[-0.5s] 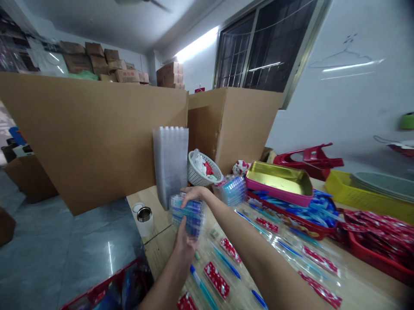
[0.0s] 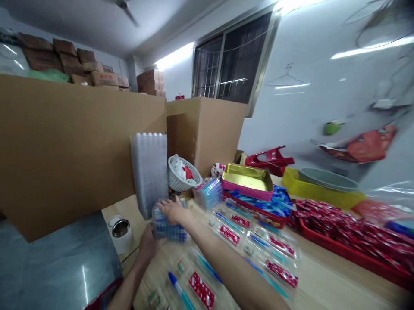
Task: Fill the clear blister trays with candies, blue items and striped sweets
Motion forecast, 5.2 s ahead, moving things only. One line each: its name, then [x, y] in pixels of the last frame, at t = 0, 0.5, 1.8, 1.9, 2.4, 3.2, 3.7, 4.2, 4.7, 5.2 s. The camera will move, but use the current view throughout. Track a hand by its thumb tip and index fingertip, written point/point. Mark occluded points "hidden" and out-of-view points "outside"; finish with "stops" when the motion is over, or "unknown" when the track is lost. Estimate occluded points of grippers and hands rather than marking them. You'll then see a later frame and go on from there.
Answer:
stack of filled clear blister trays: [169, 221] [185, 209] [189, 205] stops
filled clear blister tray: hidden hidden outside outside [191, 279] outside outside stops
filled clear blister tray: hidden hidden [198, 278] [198, 278] [198, 278] [198, 278] [215, 260] [233, 230] [234, 259] hidden
filled clear blister tray: hidden hidden outside outside outside outside [272, 308] [273, 257] [284, 299] hidden
left hand: [164, 237]/[157, 226] [186, 229]/[180, 224] outside/[183, 297] outside/[184, 298] [182, 301]/[207, 260] outside/[232, 277] [213, 281]/[229, 248] [229, 241]/[243, 216] [238, 263]/[249, 236] [238, 229]/[245, 210]
right hand: [169, 218]/[156, 207] [189, 209]/[181, 201] outside outside outside outside outside/[267, 277] [278, 280]/[271, 236] outside/[275, 264] [279, 254]/[278, 224]

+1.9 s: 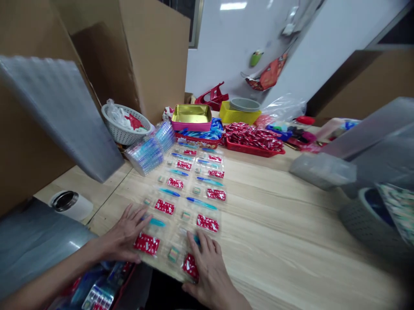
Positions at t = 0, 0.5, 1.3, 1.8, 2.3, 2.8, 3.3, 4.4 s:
filled clear blister tray: [145, 238] [161, 206] [172, 224] stops
filled clear blister tray: [186, 258] [201, 216] [221, 239] [223, 244] stops
filled clear blister tray: [162, 202] [162, 202] [162, 202] [175, 186] [185, 161] [187, 179] hidden hidden
filled clear blister tray: [202, 217] [202, 217] [202, 217] [210, 194] [210, 167] [216, 186] hidden hidden
filled clear blister tray: [187, 151] [187, 151] [187, 151] [187, 151] [187, 151] [187, 151] [191, 152] [189, 182]
filled clear blister tray: [212, 157] [212, 157] [212, 157] [212, 157] [212, 157] [212, 157] [212, 155] [226, 193]
left hand: [138, 263]/[154, 218] [152, 221]/[166, 188] [174, 223]/[184, 190] [174, 198]/[183, 174] [182, 169]/[191, 148] [189, 180]/[196, 160] [189, 160]/[193, 144] [186, 187]/[186, 165]
right hand: [188, 290]/[187, 234] [205, 236]/[200, 199] [220, 238]/[217, 201] [211, 210]/[207, 180] [212, 178]/[209, 154] [220, 198]/[211, 170] [214, 164]/[214, 146] [229, 211]/[228, 182]

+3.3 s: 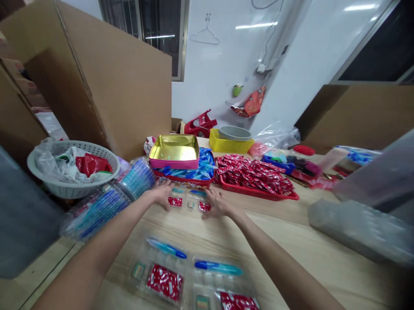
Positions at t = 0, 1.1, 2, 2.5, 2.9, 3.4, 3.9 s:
filled clear blister tray: [158, 274] [158, 274] [147, 266] [157, 260] [152, 282] stops
filled clear blister tray: [223, 291] [223, 291] [223, 291] [223, 291] outside [221, 270] [228, 278]
filled clear blister tray: [172, 198] [156, 282] hidden hidden hidden hidden hidden
filled clear blister tray: [201, 202] outside outside outside outside outside hidden
left hand: [169, 212]/[176, 186] [148, 307]/[154, 242] [99, 277]/[110, 269] [125, 253]/[123, 238] outside outside/[197, 284] outside/[201, 285]
right hand: [204, 219]/[202, 189] outside/[225, 289] outside/[165, 272] [183, 290]/[195, 256] outside unknown

